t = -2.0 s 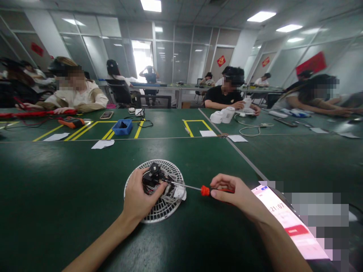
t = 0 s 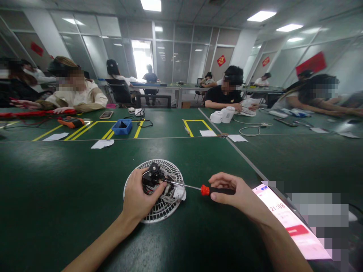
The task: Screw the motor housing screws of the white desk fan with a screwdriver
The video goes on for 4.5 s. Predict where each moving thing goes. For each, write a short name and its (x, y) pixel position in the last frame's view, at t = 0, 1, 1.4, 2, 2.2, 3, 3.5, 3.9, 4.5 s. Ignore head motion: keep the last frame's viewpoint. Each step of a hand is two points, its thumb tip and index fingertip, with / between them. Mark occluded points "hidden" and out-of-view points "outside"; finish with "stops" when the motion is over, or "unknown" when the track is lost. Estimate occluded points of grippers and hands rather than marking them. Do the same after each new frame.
red and black screwdriver: (206, 190) (206, 189) (206, 191) (206, 190) (206, 193) (205, 189) (209, 187) (216, 168) (220, 198)
right hand: (208, 195)/(209, 184) (209, 194)/(210, 182) (211, 181)/(206, 183) (210, 194)/(208, 181) (208, 184)/(202, 178) (210, 196)/(212, 180) (213, 185)/(214, 180) (225, 170)/(236, 159) (216, 165)/(205, 169)

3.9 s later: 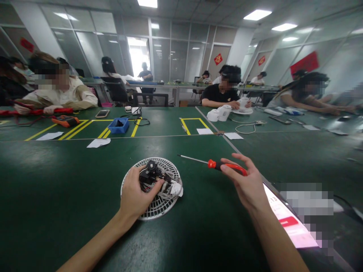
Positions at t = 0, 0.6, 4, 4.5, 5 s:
white desk fan head with black motor: (154, 187) (152, 187) (10, 212) stops
red and black screwdriver: (213, 164) (216, 194) (199, 176) stops
right hand: (221, 166)/(231, 155) (212, 162)/(202, 165) (200, 180)/(194, 169) stops

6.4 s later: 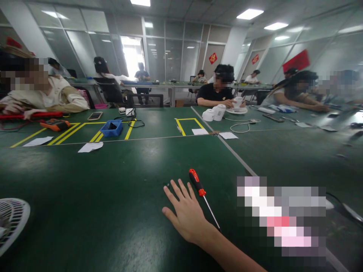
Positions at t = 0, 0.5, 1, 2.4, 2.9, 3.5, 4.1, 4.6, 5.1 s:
white desk fan head with black motor: (9, 223) (53, 207) (88, 193) (151, 178) stops
right hand: (162, 208)/(163, 187) (161, 204)/(163, 186) (162, 203)/(160, 200) (164, 212)/(155, 214) (165, 211)/(158, 216) (166, 211)/(160, 198) (166, 211)/(161, 208) (167, 208)/(166, 212) (166, 208)/(165, 212)

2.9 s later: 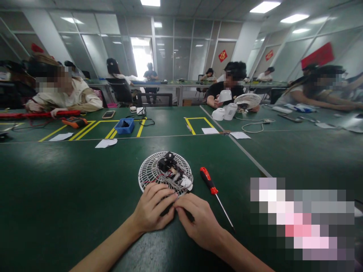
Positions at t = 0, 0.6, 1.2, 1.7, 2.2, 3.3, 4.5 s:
left hand: (172, 203)/(177, 196) (172, 204)/(176, 202) (171, 202)/(173, 205) (170, 201)/(174, 200) (171, 202)/(175, 200) (171, 202)/(176, 199) (168, 196)/(170, 194)
right hand: (179, 206)/(173, 210) (180, 206)/(175, 193) (180, 206)/(176, 203) (181, 204)/(180, 207) (180, 203)/(180, 207) (197, 190)/(195, 193) (217, 175)/(226, 166)

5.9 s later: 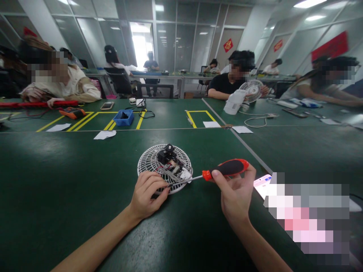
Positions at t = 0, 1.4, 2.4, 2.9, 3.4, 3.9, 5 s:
white desk fan head with black motor: (165, 168) (165, 168) (165, 168) (165, 168) (165, 168) (165, 168) (165, 177)
red and black screwdriver: (208, 175) (208, 177) (208, 177) (207, 177) (207, 177) (220, 167) (214, 167)
left hand: (167, 187)/(167, 186) (167, 188)/(168, 186) (166, 188)/(169, 186) (167, 188)/(168, 185) (166, 187)/(168, 186) (165, 186)/(164, 176) (169, 167)/(155, 159)
right hand: (213, 170)/(235, 163) (218, 170)/(230, 161) (213, 170)/(230, 160) (215, 173)/(228, 160) (212, 170)/(224, 162) (227, 162)/(235, 163) (221, 163)/(229, 166)

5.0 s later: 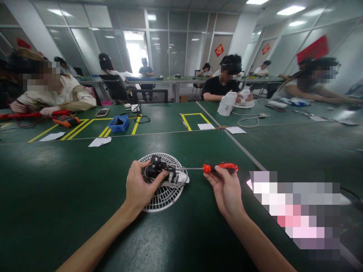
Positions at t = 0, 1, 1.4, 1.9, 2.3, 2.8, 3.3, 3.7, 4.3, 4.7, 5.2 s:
left hand: (163, 171)/(149, 164) (164, 172)/(149, 165) (164, 172)/(150, 164) (165, 172)/(151, 155) stops
right hand: (214, 164)/(222, 167) (215, 167)/(219, 166) (217, 164)/(220, 163) (218, 162)/(220, 162) (214, 162)/(221, 161) (213, 163)/(218, 162) (214, 164)/(219, 162) (218, 166)/(219, 161) (220, 164)/(221, 158) (220, 164)/(219, 159) (217, 167)/(217, 158)

